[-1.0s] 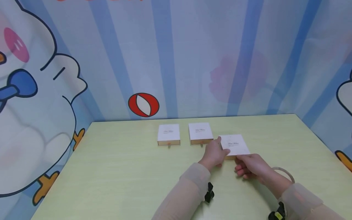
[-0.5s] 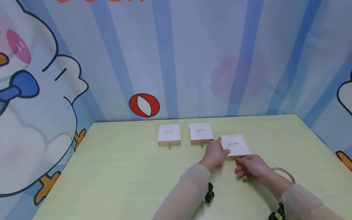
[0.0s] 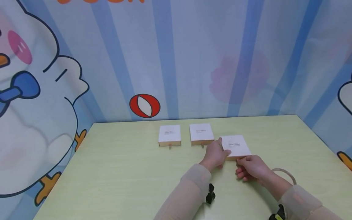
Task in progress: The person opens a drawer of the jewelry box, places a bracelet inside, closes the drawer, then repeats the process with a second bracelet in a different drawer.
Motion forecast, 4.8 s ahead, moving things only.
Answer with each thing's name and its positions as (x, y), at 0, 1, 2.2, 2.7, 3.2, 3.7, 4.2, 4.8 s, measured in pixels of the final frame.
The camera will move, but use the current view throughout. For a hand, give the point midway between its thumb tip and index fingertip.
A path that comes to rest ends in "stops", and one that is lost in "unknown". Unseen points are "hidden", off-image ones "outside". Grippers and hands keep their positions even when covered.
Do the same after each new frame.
right hand: (231, 160) (232, 162) (233, 165) (234, 166) (234, 168) (234, 169) stops

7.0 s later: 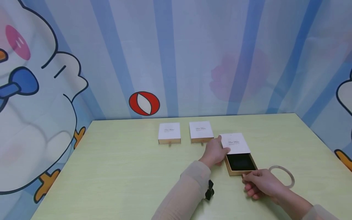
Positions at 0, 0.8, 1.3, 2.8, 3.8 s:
right hand: (236, 174) (239, 173) (243, 172) (256, 163) (265, 159)

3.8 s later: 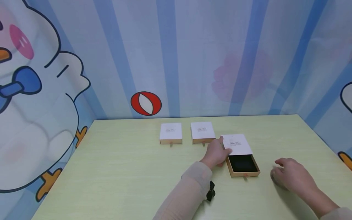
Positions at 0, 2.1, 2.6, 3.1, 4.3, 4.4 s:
pale translucent bangle bracelet: (281, 178) hidden hidden (277, 177) (275, 172) (275, 172)

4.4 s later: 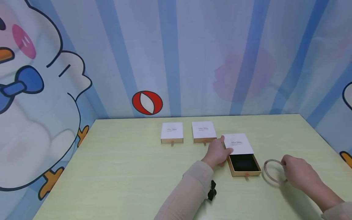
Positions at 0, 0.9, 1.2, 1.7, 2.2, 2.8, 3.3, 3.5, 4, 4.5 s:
pale translucent bangle bracelet: (276, 171) (273, 169) (272, 168) (269, 167) (266, 165) (262, 164) (260, 163) (259, 163) (257, 161) (255, 161)
right hand: (274, 159) (272, 158) (271, 158) (269, 158) (266, 157) (264, 157) (262, 156) (261, 156) (259, 153) (257, 152)

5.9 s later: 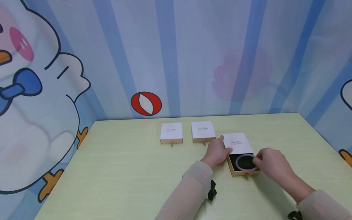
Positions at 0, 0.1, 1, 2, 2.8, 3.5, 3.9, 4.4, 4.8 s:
pale translucent bangle bracelet: (247, 163) (246, 163) (243, 163) (242, 162) (242, 162) stops
right hand: (250, 158) (249, 158) (247, 159) (243, 158) (245, 159) (243, 160) (242, 166) stops

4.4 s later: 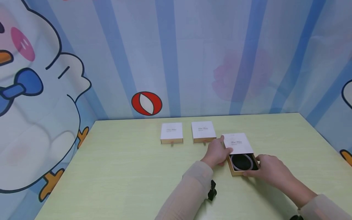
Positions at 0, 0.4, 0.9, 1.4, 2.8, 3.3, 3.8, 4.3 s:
right hand: (243, 165) (243, 165) (242, 164) (242, 162) (240, 159) stops

